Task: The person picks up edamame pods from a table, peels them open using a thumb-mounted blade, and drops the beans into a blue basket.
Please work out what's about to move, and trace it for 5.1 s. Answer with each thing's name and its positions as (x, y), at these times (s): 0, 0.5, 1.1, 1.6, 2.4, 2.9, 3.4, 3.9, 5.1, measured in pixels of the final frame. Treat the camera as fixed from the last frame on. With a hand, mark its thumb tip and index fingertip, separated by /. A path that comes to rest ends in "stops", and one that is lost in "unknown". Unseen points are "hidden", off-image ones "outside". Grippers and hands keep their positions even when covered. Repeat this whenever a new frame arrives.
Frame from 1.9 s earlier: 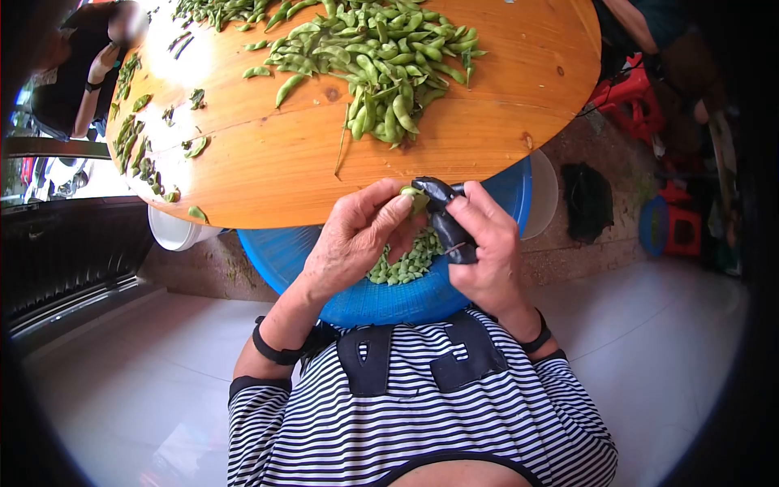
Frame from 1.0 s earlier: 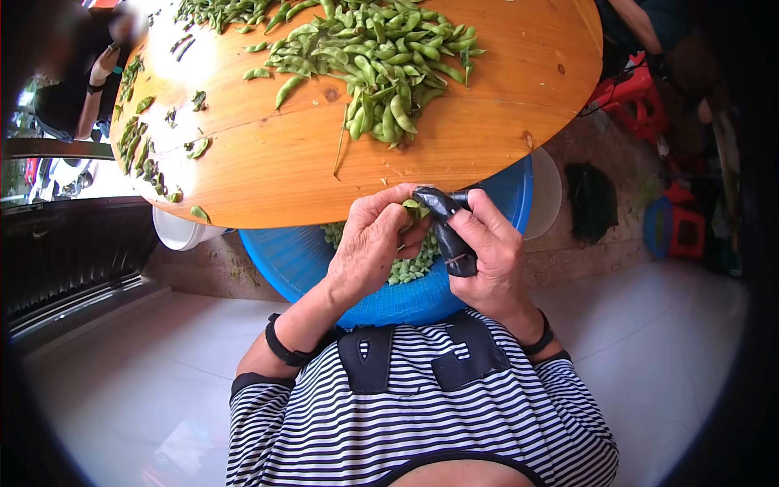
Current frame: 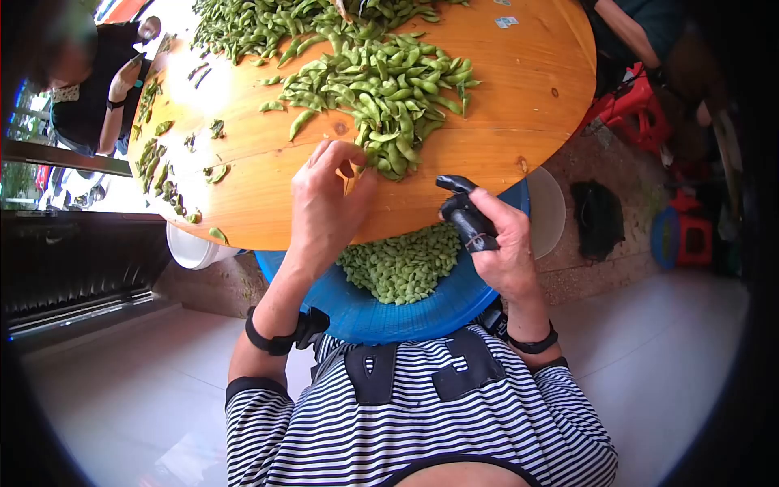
green edamame pod: (354, 169) (419, 203) (419, 227) (418, 236) (529, 198) hidden hidden hidden hidden
green edamame pod: hidden (367, 155) (367, 155) (367, 155) (367, 155) (360, 149) (424, 206) (433, 219) (415, 227)
left hand: (366, 174)/(361, 163) (409, 220)/(407, 210) (436, 247)/(426, 211) (411, 226)/(434, 224) (415, 271)/(450, 245) (351, 169)/(350, 157) (413, 218)/(408, 219) (425, 235)/(422, 239) (407, 230)/(426, 217)
right hand: (467, 224)/(454, 196) (451, 245)/(422, 221) (448, 259)/(426, 234) (454, 269)/(443, 248) (538, 248)/(533, 217) (550, 233)/(542, 205) (457, 247)/(429, 224) (460, 250)/(435, 223) (447, 257)/(436, 221)

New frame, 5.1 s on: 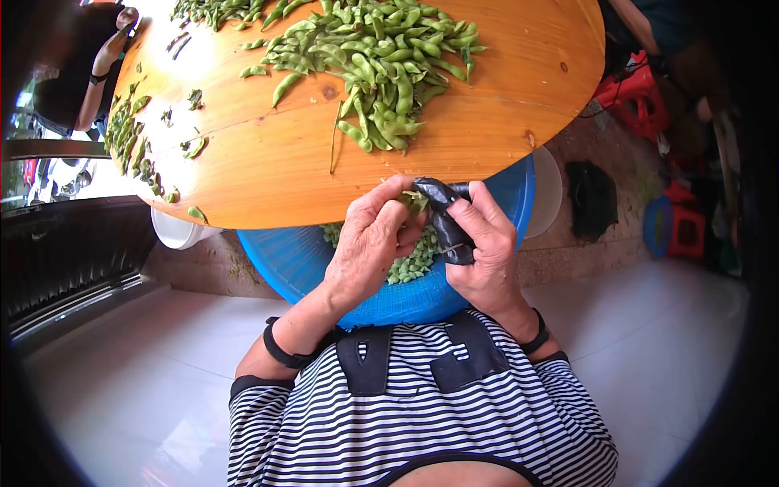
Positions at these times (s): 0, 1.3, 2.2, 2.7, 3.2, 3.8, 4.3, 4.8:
green edamame pod: (354, 134) (415, 188) (415, 202) (424, 200) (426, 210) (459, 225) hidden hidden
left hand: (404, 205)/(426, 191) (405, 201)/(406, 192) (428, 218)/(416, 206) (415, 199)/(430, 205) (412, 216)/(428, 206) (409, 235)/(428, 223) (367, 217)/(370, 205) (367, 218)/(367, 210)
right hand: (448, 236)/(437, 196) (446, 239)/(422, 195) (455, 235)/(427, 199) (463, 233)/(443, 197) (470, 239)/(449, 195) (507, 250)/(489, 217) (587, 246)/(592, 212) (585, 237)/(584, 204)

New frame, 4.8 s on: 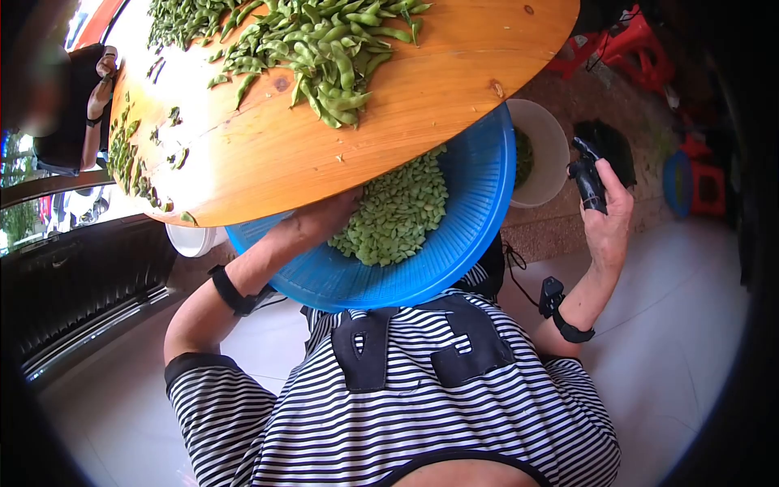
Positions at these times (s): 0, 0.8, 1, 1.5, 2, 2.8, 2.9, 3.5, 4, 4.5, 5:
green edamame pod: hidden hidden hidden hidden hidden (354, 136) (355, 149) (361, 153) (370, 166) (373, 175) (356, 172)
left hand: (353, 201)/(353, 194) (431, 149)/(429, 141) (427, 156)/(423, 151) (558, 197)/(557, 143) (330, 115)/(341, 94) (342, 147)/(334, 142) (336, 161)/(334, 163) (359, 162)/(353, 152) (368, 186)/(356, 168) (353, 183)/(359, 177) (351, 184)/(353, 164)
right hand: (590, 195)/(583, 157) (579, 188)/(577, 158) (576, 182)/(573, 155) (638, 206)/(645, 157) (564, 152)/(543, 109) (411, 167)/(365, 135) (415, 176)/(366, 139) (418, 197)/(382, 160) (406, 198)/(371, 156) (408, 193)/(374, 156) (408, 205)/(383, 174)

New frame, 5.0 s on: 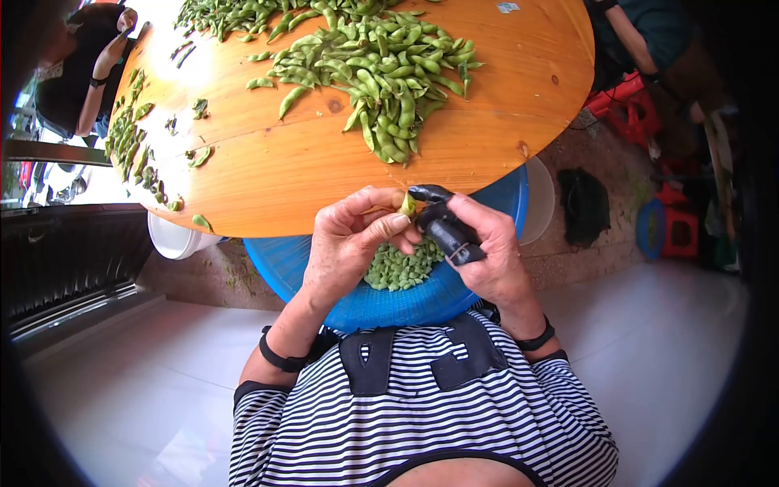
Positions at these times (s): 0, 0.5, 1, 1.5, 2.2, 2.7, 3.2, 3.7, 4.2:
green edamame pod: hidden hidden hidden hidden (417, 158) (430, 187) (435, 192) (435, 196) (434, 205)
left hand: (404, 216)/(407, 199) (408, 225)/(391, 214) (404, 222)/(408, 201) (412, 229)/(420, 192) (404, 176)/(404, 161) (420, 201)/(414, 197) (430, 197)/(421, 202) (431, 208)/(426, 204) (430, 212)/(425, 208)
right hand: (446, 239)/(431, 211) (454, 241)/(419, 224) (445, 247)/(429, 221) (455, 252)/(447, 216) (527, 218)/(513, 190) (459, 232)/(432, 197) (465, 237)/(441, 201) (470, 242)/(448, 205) (468, 241)/(448, 200)

